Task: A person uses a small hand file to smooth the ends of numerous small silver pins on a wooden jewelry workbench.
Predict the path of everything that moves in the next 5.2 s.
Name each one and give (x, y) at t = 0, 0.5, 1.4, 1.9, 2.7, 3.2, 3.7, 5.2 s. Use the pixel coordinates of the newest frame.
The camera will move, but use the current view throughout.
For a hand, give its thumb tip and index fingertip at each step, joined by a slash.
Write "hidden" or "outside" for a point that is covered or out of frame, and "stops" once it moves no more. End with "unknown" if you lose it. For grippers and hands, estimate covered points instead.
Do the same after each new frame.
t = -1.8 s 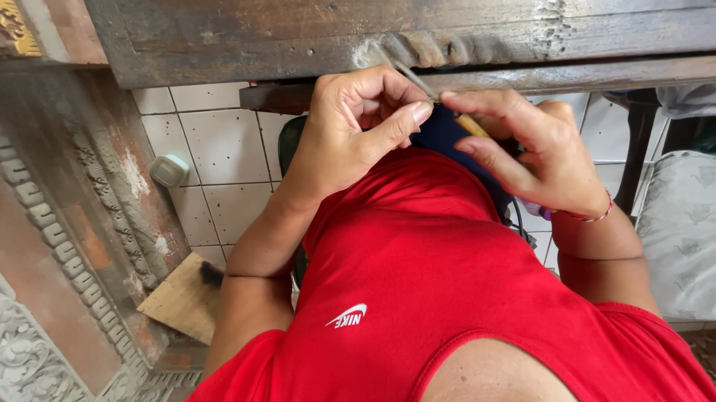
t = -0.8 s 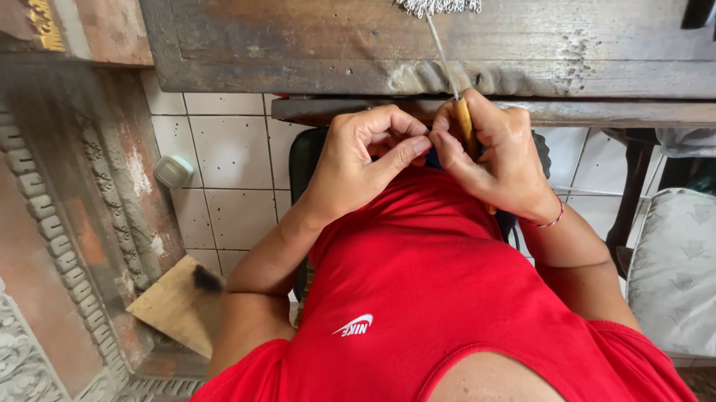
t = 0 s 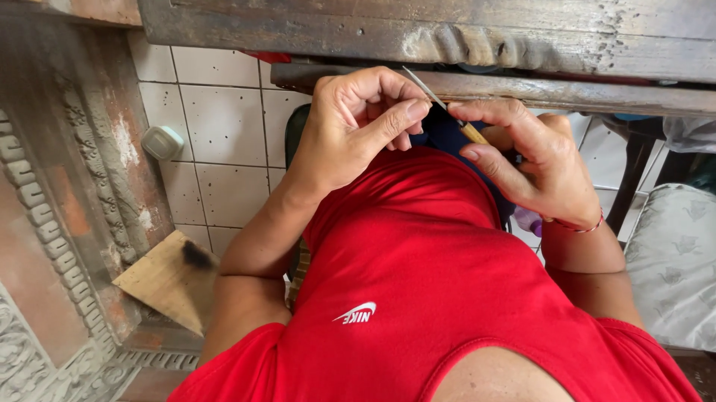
small hand file with wooden handle: (479, 140) (508, 110) (508, 88) (505, 102) (474, 134) (485, 120) (481, 130) (478, 121)
small silver pin: (431, 102) (456, 107) (454, 97) (451, 111) (434, 99) (415, 65) (417, 62) (417, 58)
left hand: (423, 107)/(422, 113) (450, 112)/(443, 121) (451, 106)/(452, 105) (448, 118)/(446, 122) (426, 105)/(419, 114) (412, 76)/(418, 79) (411, 73)/(416, 84) (415, 70)/(416, 78)
right hand: (466, 147)/(458, 114) (462, 112)/(471, 104) (464, 89)/(472, 99) (458, 104)/(466, 109) (465, 144)/(453, 105) (479, 122)/(475, 83) (473, 126)/(465, 98) (471, 117)/(457, 94)

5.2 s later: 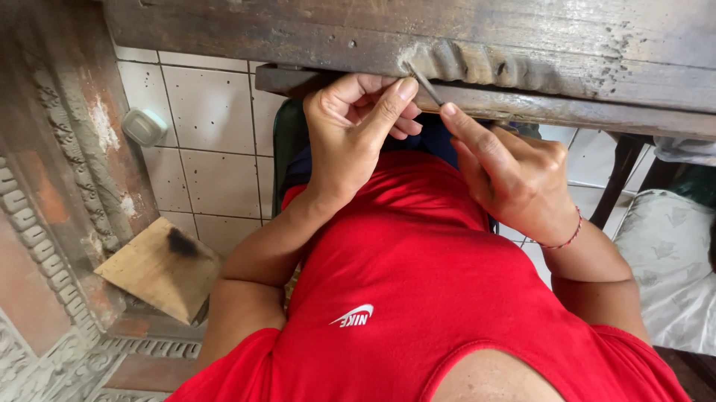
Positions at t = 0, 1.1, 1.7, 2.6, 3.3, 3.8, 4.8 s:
small hand file with wooden handle: (472, 138) (491, 127) (467, 156) (473, 145) (470, 137) (498, 122) (477, 131)
small silver pin: (412, 75) (440, 137) (429, 126) (411, 78) (413, 78) (418, 91) (408, 75)
left hand: (410, 88)/(410, 94) (437, 148)/(433, 146) (418, 130)/(417, 131) (407, 91)/(412, 91) (408, 90)/(411, 93) (414, 105)/(416, 99) (408, 88)/(407, 79)
right hand: (465, 132)/(452, 111) (448, 124)/(453, 136) (459, 160)/(451, 124) (461, 139)/(457, 111) (458, 138)/(456, 106) (493, 122)/(496, 83) (463, 121)/(458, 91)

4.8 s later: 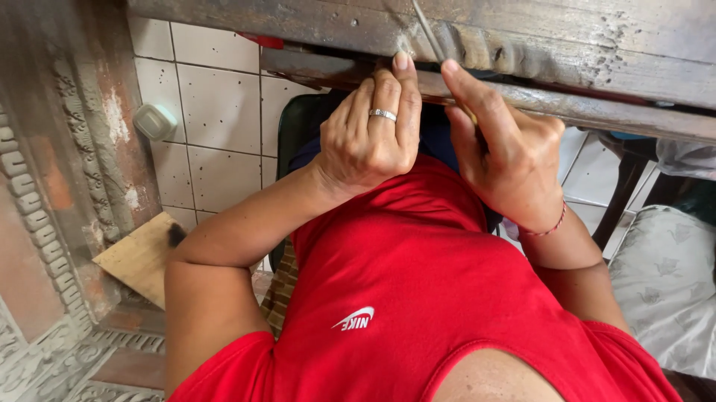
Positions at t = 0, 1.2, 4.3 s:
small hand file with wooden handle: (470, 113) (653, 22) outside
small silver pin: (402, 50) outside hidden
left hand: (401, 64)/(401, 54) outside unknown
right hand: (457, 104)/(451, 71) (630, 24)/outside outside

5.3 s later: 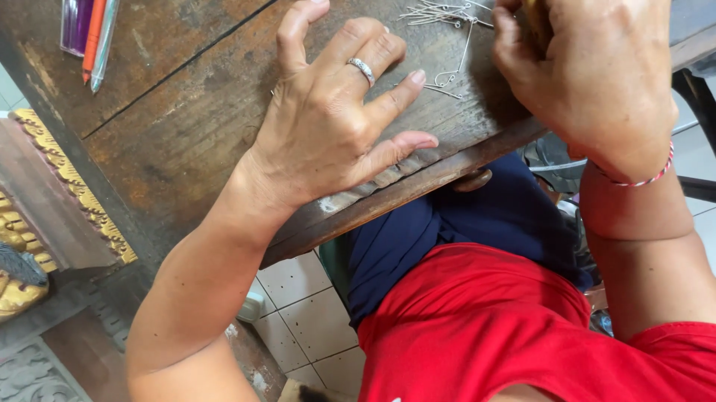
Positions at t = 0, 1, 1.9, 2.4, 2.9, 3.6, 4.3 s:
small hand file with wooden handle: (539, 22) (522, 38) (461, 41) (502, 60) (507, 83) (470, 40) (447, 83)
small silver pin: hidden hidden (392, 35) hidden hidden (371, 62) (377, 68)
left hand: (443, 140)/(418, 80) (419, 69)/(415, 28) (366, 61)/(377, 49) unknown
right hand: (506, 8)/(541, 32) (484, 26)/(524, 58) (409, 24)/(461, 48) (460, 70)/(463, 53) (456, 96)/(474, 78) (424, 42)/(436, 63) (372, 100)/(388, 24)

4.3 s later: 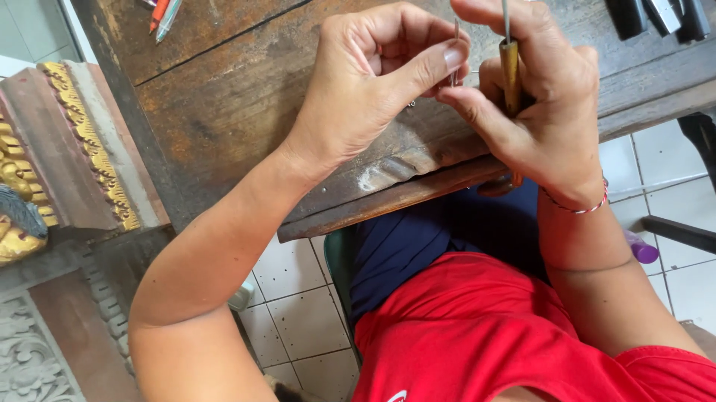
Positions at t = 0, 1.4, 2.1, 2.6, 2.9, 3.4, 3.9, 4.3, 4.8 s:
small hand file with wooden handle: (511, 76) (547, 52) (488, 89) (479, 85) (474, 85) (535, 139) (476, 190) (463, 215) (432, 200)
small silver pin: (456, 47) (476, 58) (419, 23) (418, 26) (415, 26) (393, 131) (379, 199) stops
left hand: (461, 51)/(462, 53) (473, 63)/(466, 75) (418, 31)/(410, 45) (415, 31)/(407, 40) (413, 32)/(403, 33) (382, 151)/(378, 162) (377, 209)/(386, 203) stops
right hand: (435, 83)/(465, 12) (481, 50)/(485, 48) (468, 88)/(459, 39) (458, 87)/(449, 44) (452, 89)/(445, 43) (513, 87)/(549, 120) (472, 190)/(468, 156) (453, 205)/(436, 196) (420, 194)/(405, 176)

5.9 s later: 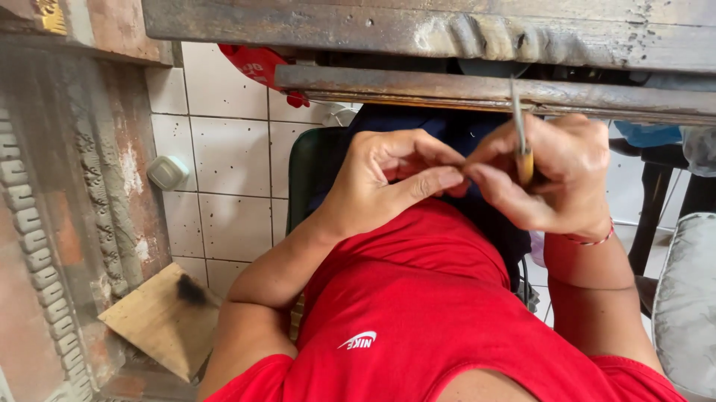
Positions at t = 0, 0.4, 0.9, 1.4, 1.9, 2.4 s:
small hand file with wooden handle: (525, 168) (493, 106) (480, 141) (476, 89) (490, 86) (493, 131)
small silver pin: (463, 171) (430, 77) (424, 55) (423, 53) (427, 59) (431, 56)
left hand: (457, 179)/(463, 166) (422, 90)/(430, 90) (416, 65)/(422, 80) (419, 63)/(423, 76) (421, 75)/(423, 68) (438, 71)/(433, 61)
right hand: (467, 162)/(473, 169) (479, 108)/(500, 48) (470, 134)/(468, 107) (466, 91)/(468, 55) (477, 84)/(478, 48) (480, 126)/(478, 98)

